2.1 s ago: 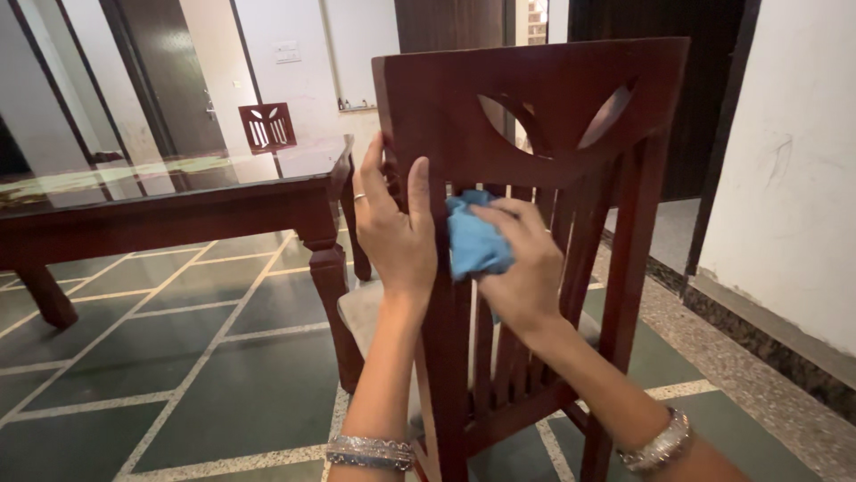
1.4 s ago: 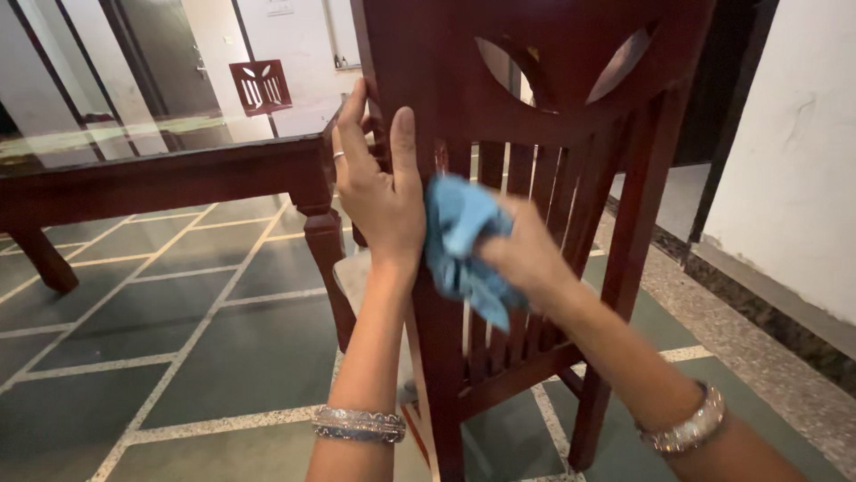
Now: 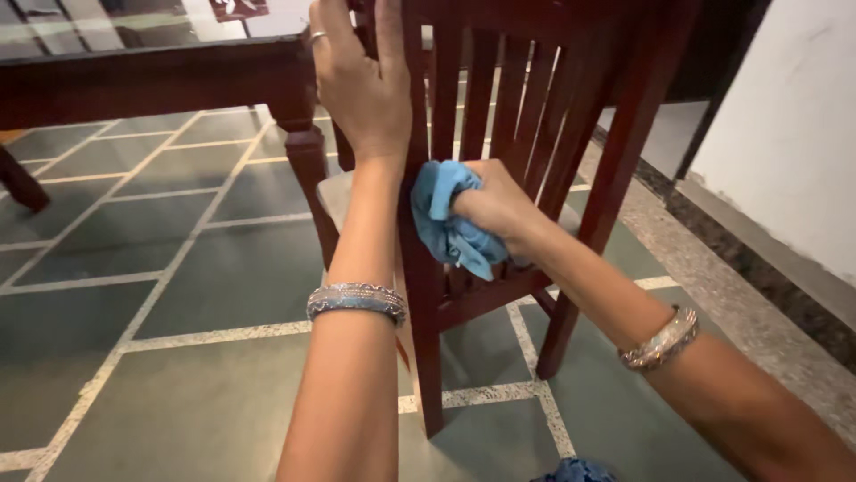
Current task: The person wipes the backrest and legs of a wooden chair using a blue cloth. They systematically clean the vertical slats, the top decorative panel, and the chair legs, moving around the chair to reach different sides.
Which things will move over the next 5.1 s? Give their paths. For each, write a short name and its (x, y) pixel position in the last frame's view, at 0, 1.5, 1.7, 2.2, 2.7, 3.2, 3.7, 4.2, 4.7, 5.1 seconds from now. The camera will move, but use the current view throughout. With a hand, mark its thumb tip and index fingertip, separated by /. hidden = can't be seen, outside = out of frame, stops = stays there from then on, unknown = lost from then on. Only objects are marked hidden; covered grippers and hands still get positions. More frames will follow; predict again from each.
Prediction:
blue cloth: (452, 218) (479, 266) (484, 285) (494, 302) (492, 324) (484, 297) (485, 279) (484, 301) (490, 306) (491, 329)
right hand: (443, 196)/(430, 190) (474, 262)/(460, 256) (478, 275)/(464, 270) (487, 296)/(474, 271) (482, 304)/(475, 299) (478, 293)/(467, 284) (478, 282)/(470, 263) (481, 306)/(474, 279) (483, 321)/(481, 288) (485, 338)/(484, 319)

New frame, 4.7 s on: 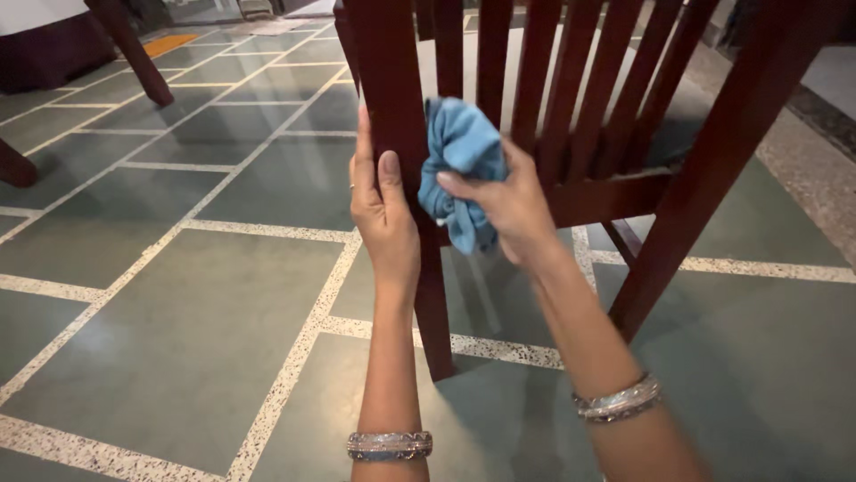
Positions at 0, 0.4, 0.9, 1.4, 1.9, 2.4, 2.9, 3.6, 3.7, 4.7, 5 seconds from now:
blue cloth: (461, 171) (466, 213) (464, 232) (470, 254) (470, 280) (473, 290) (473, 296) (474, 332) (474, 302) (474, 325) (469, 377)
left hand: (391, 153)/(365, 109) (393, 156)/(372, 116) (387, 185)/(369, 148) (406, 227)/(383, 196) (406, 237)/(383, 206) (409, 239)/(386, 209) (421, 265)/(397, 239) (423, 279)/(399, 256) (426, 290)/(403, 267) (424, 342)/(421, 330) (416, 350)/(423, 342)
right hand: (444, 187)/(455, 146) (454, 222)/(459, 198) (457, 248)/(459, 223) (459, 266)/(464, 244) (460, 284)/(463, 263) (461, 290)/(465, 269) (462, 294)/(470, 270) (469, 324)/(466, 308) (470, 306)/(468, 288) (467, 330)/(466, 318) (461, 368)/(469, 347)

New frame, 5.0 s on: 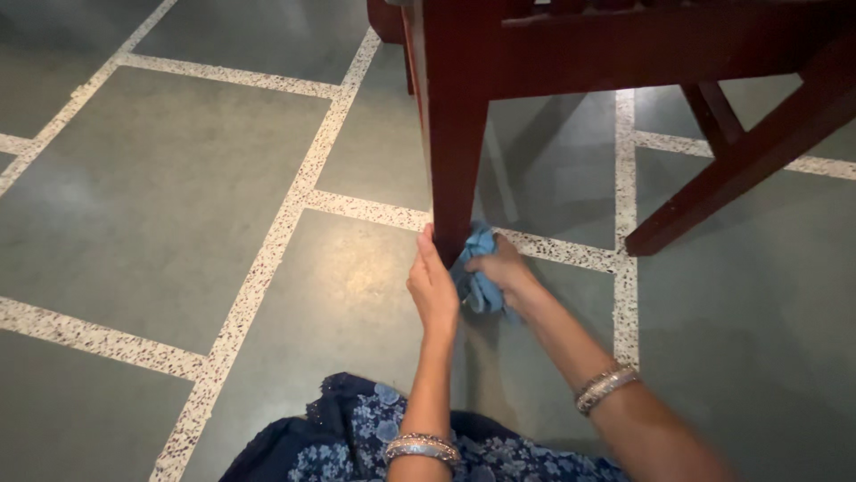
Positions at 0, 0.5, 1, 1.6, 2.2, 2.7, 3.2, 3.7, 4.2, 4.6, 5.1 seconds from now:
blue cloth: (477, 268) (473, 267) (472, 266) (506, 233) outside hidden hidden hidden hidden hidden hidden
left hand: (422, 235)/(428, 226) (416, 238)/(426, 229) (419, 244)/(428, 237) (482, 239)/(478, 246) (636, 56)/(588, 35) unknown
right hand: (470, 258)/(479, 235) (465, 262)/(472, 242) (466, 266)/(473, 246) (499, 230)/(496, 226) (666, 46)/outside unknown

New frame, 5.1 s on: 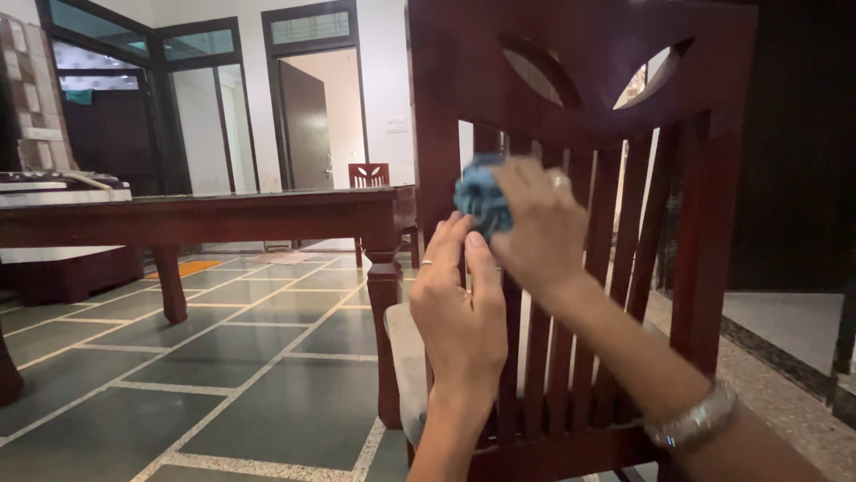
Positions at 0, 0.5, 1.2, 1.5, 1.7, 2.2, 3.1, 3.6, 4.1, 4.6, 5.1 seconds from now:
blue cloth: (483, 195) (493, 246) (493, 210) (505, 306) (497, 251) (509, 305) (517, 357) (500, 388) (500, 419) (495, 440) (494, 461)
left hand: (472, 238)/(465, 215) (468, 234)/(464, 219) (488, 245)/(479, 231) (491, 235)/(482, 230) (493, 242)/(487, 234) (496, 248)/(484, 241) (513, 262)/(501, 256) (504, 271)/(486, 260) (515, 271)/(497, 262) (513, 271)/(493, 260) (513, 271)/(499, 264)
right hand: (479, 213)/(488, 177) (483, 261)/(492, 220) (488, 240)/(503, 206) (498, 294)/(496, 268) (497, 270)/(499, 246) (504, 317)/(505, 285) (516, 349)/(505, 324) (503, 380)/(500, 354) (506, 410)/(495, 388) (512, 441)/(492, 414) (514, 454)/(489, 426)

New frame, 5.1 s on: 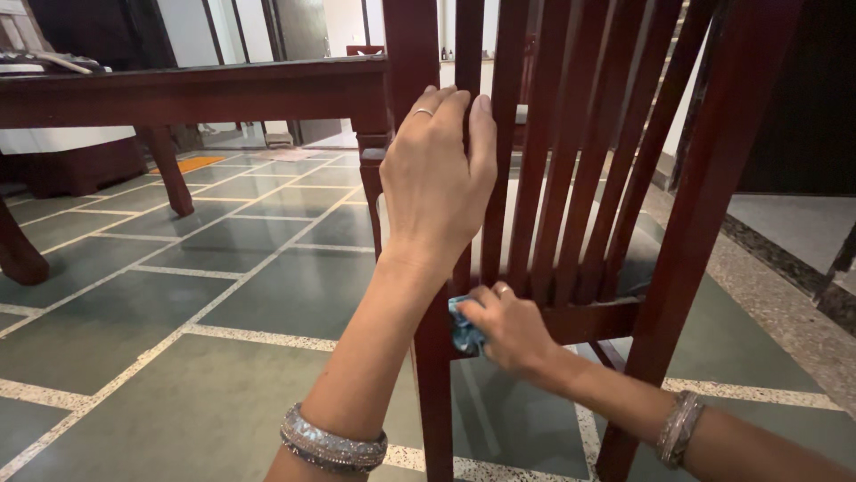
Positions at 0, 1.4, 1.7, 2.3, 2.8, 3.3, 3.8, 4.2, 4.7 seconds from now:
blue cloth: (465, 325) outside (520, 10) (516, 26) (513, 106) (512, 153) (522, 154) (520, 187) (522, 196)
left hand: (480, 100)/(468, 100) (465, 62)/(451, 49) (475, 72)/(460, 59) (481, 75)/(467, 61) (481, 77)/(466, 63) (477, 82)/(462, 68) (490, 86)/(482, 76) (494, 98)/(486, 87) (508, 115)/(493, 96)
right hand: (486, 319)/(463, 294) (552, 27)/outside (545, 35)/outside (532, 45)/outside (522, 106)/(517, 64) (519, 156)/(506, 116) (523, 157)/(517, 121) (520, 193)/(521, 153) (525, 204)/(526, 169)

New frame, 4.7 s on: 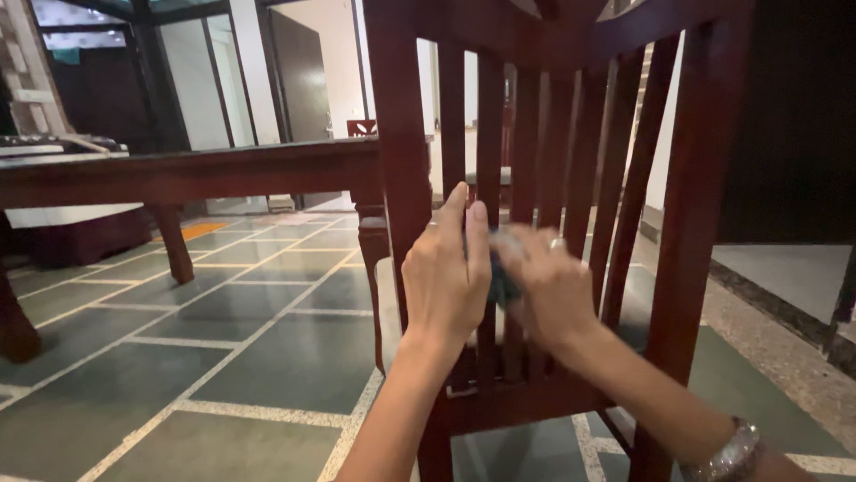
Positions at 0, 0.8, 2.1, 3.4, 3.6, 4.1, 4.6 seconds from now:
blue cloth: (500, 272) (485, 344) (483, 387) (533, 98) (522, 163) (528, 216) (528, 252)
left hand: (476, 208)/(463, 188) (483, 210)/(469, 189) (487, 208)/(471, 189) (484, 184)/(469, 167) (484, 180)/(469, 163) (490, 185)/(476, 168) (497, 197)/(480, 177)
right hand: (503, 279)/(501, 248) (504, 340)/(491, 310) (502, 382)/(477, 358) (538, 112)/(545, 79) (536, 163)/(538, 126) (535, 221)/(531, 184) (532, 259)/(530, 218)

